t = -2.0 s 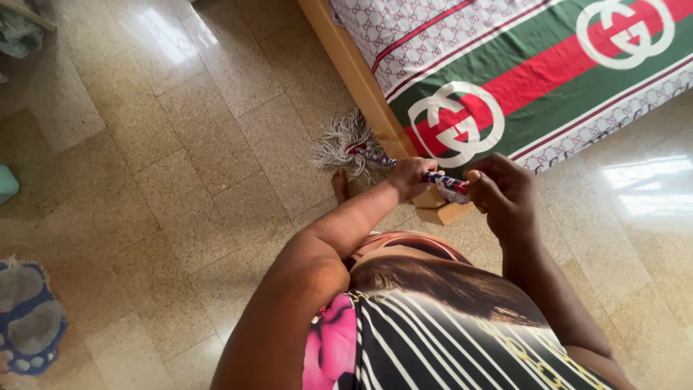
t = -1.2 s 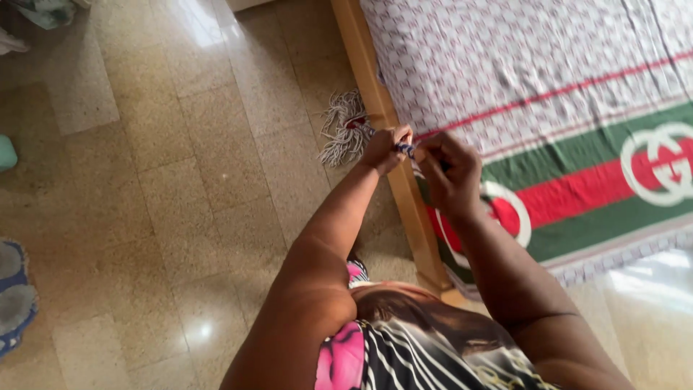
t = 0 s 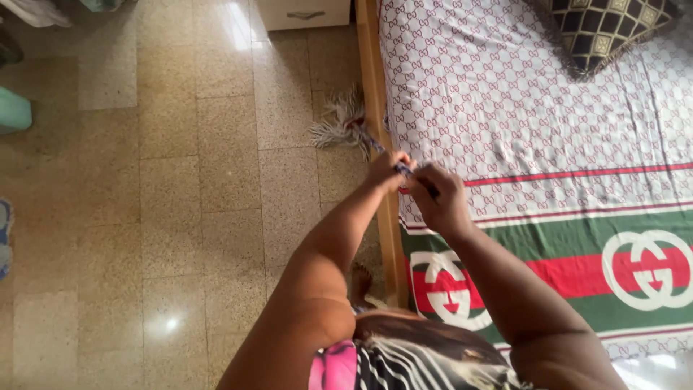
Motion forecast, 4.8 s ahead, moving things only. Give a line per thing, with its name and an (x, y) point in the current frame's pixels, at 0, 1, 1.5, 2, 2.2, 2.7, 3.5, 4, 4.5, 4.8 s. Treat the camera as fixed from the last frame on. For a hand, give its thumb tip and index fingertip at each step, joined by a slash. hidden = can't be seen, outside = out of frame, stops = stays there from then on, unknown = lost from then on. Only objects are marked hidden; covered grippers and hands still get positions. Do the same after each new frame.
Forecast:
string mop with patterned handle: (352, 125) (340, 254) (337, 176) (329, 84) (321, 84) (325, 114) (317, 304) (323, 227) (336, 70) (336, 42)
left hand: (417, 161)/(406, 165) (392, 273)/(390, 272) (384, 192)/(383, 192) (378, 58)/(375, 58) (377, 49)/(374, 50) (385, 110)/(377, 108) (389, 278)/(378, 278) (383, 203)/(379, 197) (386, 106)/(381, 105) (381, 86)/(378, 84)
right hand: (413, 181)/(416, 179) (394, 372)/(389, 356) (371, 229)/(372, 228) outside/(368, 13) outside (361, 83)/(364, 87) (383, 353)/(383, 347) (380, 229)/(379, 231) (381, 109)/(377, 108) (381, 81)/(380, 80)

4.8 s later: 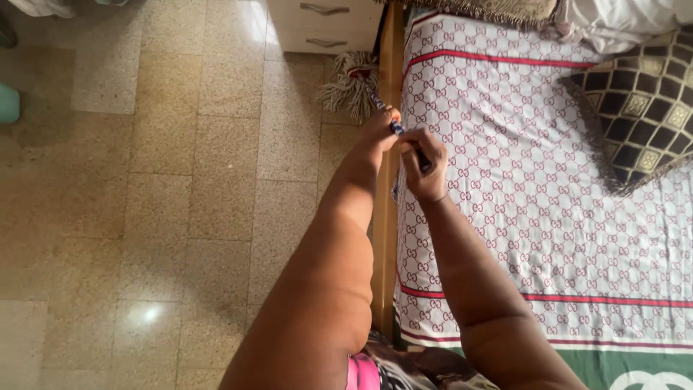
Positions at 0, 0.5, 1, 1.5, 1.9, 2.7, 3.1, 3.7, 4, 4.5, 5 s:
string mop with patterned handle: (358, 76) (350, 129) (324, 270) (303, 306) (311, 238) (333, 65) (328, 57) (299, 197) (281, 276) (255, 280) (248, 145)
left hand: (400, 123)/(397, 121) (386, 201)/(387, 195) (372, 300)/(372, 296) (359, 316)/(352, 313) (373, 255)/(366, 253) (390, 101)/(384, 103) (387, 85)/(383, 87) (376, 209)/(366, 207) (356, 249)/(343, 252) (318, 238)/(316, 236) (309, 121)/(306, 126)
right hand: (405, 144)/(404, 142) (383, 264)/(385, 257) outside outside (357, 353)/(356, 347) (406, 106)/(404, 106) (407, 61)/(404, 69) (389, 260)/(384, 258) (336, 327)/(334, 322) (270, 328)/(268, 316) (266, 142)/(265, 142)

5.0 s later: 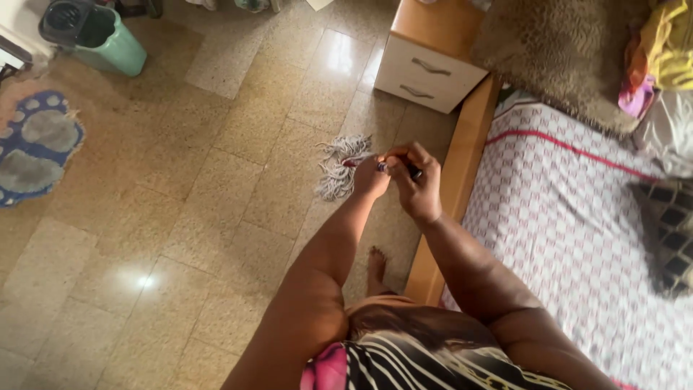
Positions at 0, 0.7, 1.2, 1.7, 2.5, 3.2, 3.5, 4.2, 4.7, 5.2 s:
string mop with patterned handle: (350, 163) (336, 67) (331, 88) (322, 179) (295, 242) (288, 156) (278, 108) (278, 143) (295, 305) (276, 356)
left hand: (395, 159)/(389, 163) (373, 98)/(368, 92) (380, 108)/(374, 110) (390, 197)/(382, 194) (352, 236)/(347, 236) (342, 170)/(341, 170) (331, 125)/(328, 120) (350, 162)/(339, 161) (369, 264)/(361, 264) (343, 297)/(337, 297)
right hand: (390, 161)/(389, 160) (370, 77)/(368, 74) (386, 74)/(383, 77) (406, 199)/(401, 199) (332, 278)/(330, 277) (334, 186)/(334, 188) (326, 127)/(328, 133) (343, 192)/(343, 188) (369, 310)/(366, 306) (332, 389)/(327, 385)

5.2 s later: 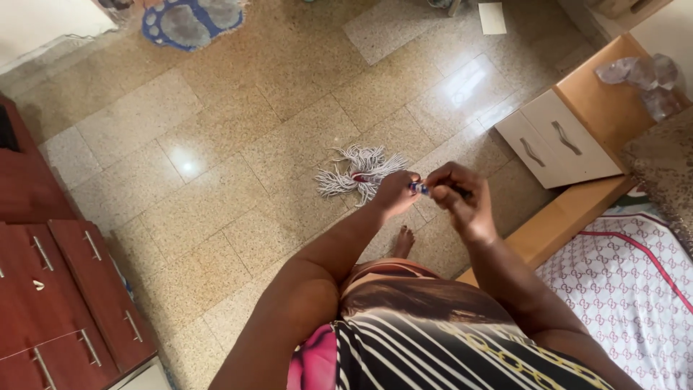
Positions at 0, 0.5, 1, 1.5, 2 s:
string mop with patterned handle: (361, 178) (379, 119) (382, 69) (375, 62) (368, 149)
left hand: (424, 188)/(416, 187) (436, 145)/(428, 148) (437, 89)/(430, 94) (425, 99)/(424, 94) (440, 153)/(431, 151)
right hand: (439, 190)/(431, 189) (443, 147)/(442, 149) (471, 66)/(466, 72) (466, 75)/(462, 83) (492, 142)/(485, 147)

